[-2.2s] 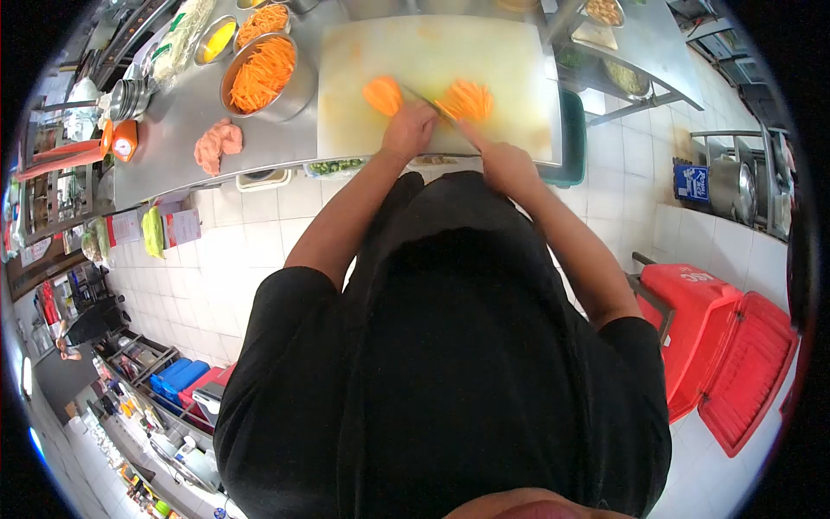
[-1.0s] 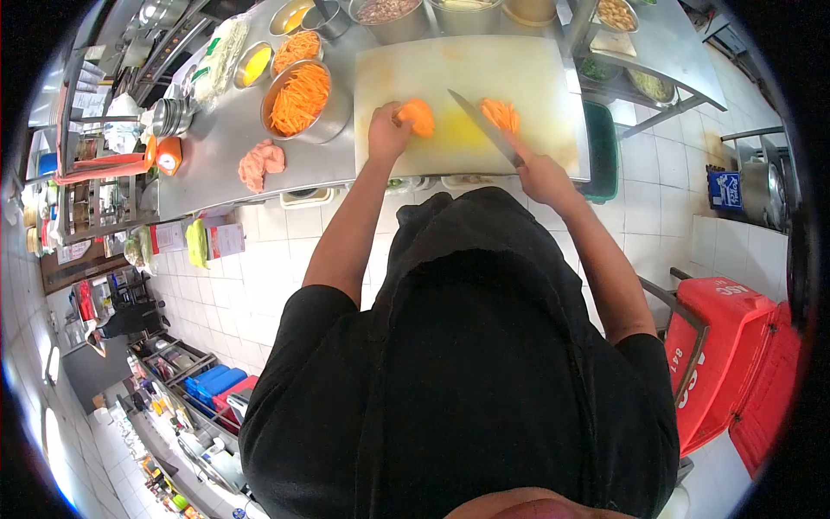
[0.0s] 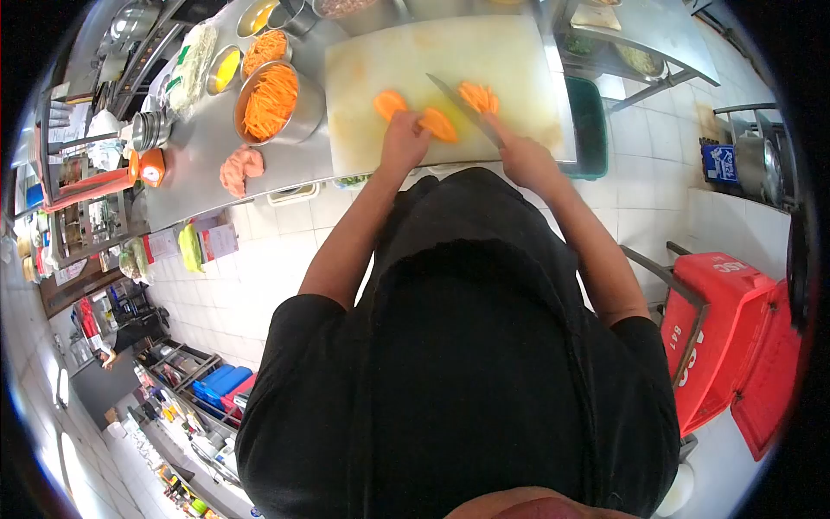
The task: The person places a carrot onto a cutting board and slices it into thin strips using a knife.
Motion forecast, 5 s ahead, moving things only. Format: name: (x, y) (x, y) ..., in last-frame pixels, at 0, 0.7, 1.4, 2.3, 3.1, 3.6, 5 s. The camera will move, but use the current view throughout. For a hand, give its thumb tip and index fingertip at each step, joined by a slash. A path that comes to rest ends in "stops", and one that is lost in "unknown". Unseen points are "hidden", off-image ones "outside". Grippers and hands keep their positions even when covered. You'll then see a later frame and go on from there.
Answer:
kitchen knife: (468, 109) (449, 116) (443, 116) (441, 119) (447, 129) stops
left hand: (429, 130)/(421, 117) (432, 123)/(432, 119) (431, 121)/(432, 116) (431, 122)/(431, 118) (434, 127)/(430, 125) (433, 127)/(431, 123) (438, 125)/(438, 122)
right hand: (512, 154)/(489, 114) (499, 164)/(468, 123) (494, 161)/(464, 120) (489, 163)/(460, 124) (496, 174)/(465, 136) (488, 176)/(461, 138) (494, 174)/(470, 134)

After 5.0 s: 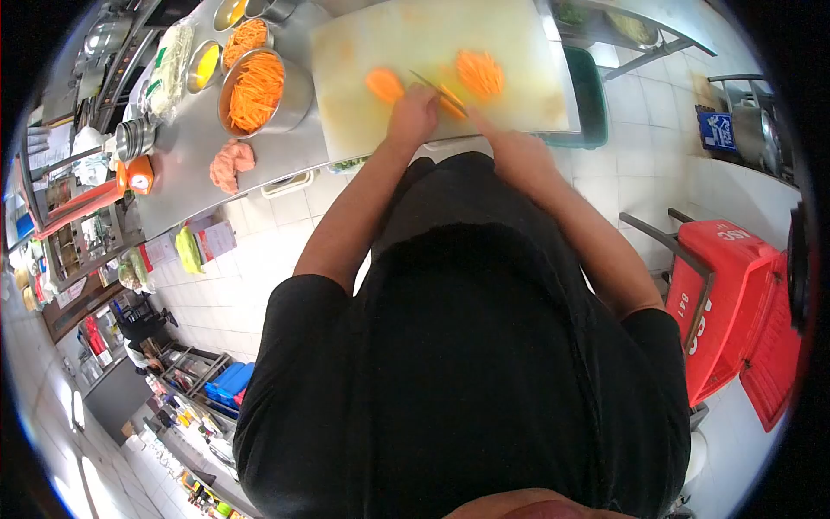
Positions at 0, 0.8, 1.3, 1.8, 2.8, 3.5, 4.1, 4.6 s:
stack of carrot slices: (384, 84) (384, 84) (384, 84) (384, 84) (391, 88) (412, 93) (416, 94) (420, 95)
left hand: (436, 99)/(436, 97) (432, 101)/(433, 100) (433, 100)/(432, 101) (432, 101)/(433, 101) (387, 86)/(380, 74) (398, 90)/(391, 80) (409, 95)/(398, 83) (413, 95)/(407, 86)

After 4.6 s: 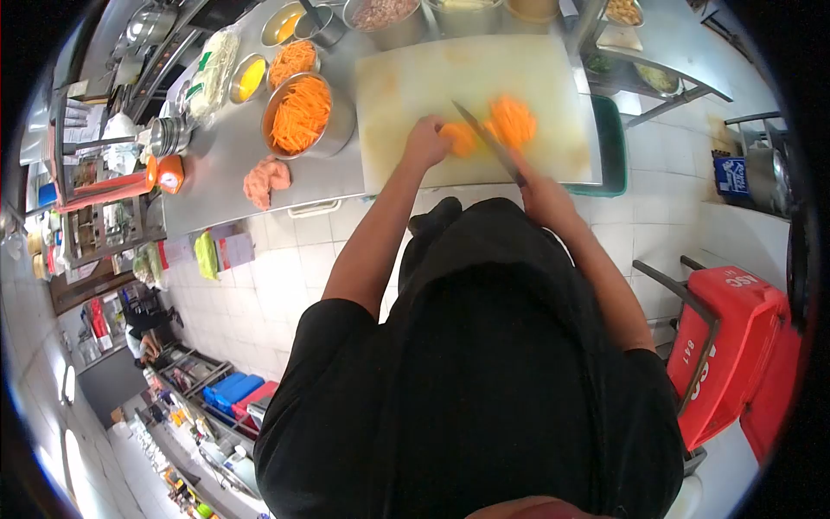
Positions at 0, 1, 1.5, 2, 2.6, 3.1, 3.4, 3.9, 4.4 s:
kitchen knife: (489, 140) (484, 148) (477, 136) (471, 136) (467, 135) (464, 133) (461, 133) (458, 134) (454, 137)
stack of carrot slices: (456, 139) (405, 146) stops
small carrot slice: hidden (447, 140) (460, 141) (471, 138) (472, 135) (465, 133) stops
left hand: (451, 138)/(445, 129) (388, 141)/(383, 127) (449, 148)/(454, 143) (457, 154)/(462, 150) (457, 153)/(464, 148) (458, 153)/(465, 146) (457, 152)/(462, 146) stops
right hand: (528, 188)/(516, 152) (521, 201)/(508, 160) (510, 183)/(500, 147) (510, 181)/(492, 142) (504, 179)/(487, 140) (496, 181)/(483, 143) (496, 177)/(480, 138) (493, 184)/(479, 142) (487, 188)/(473, 140)

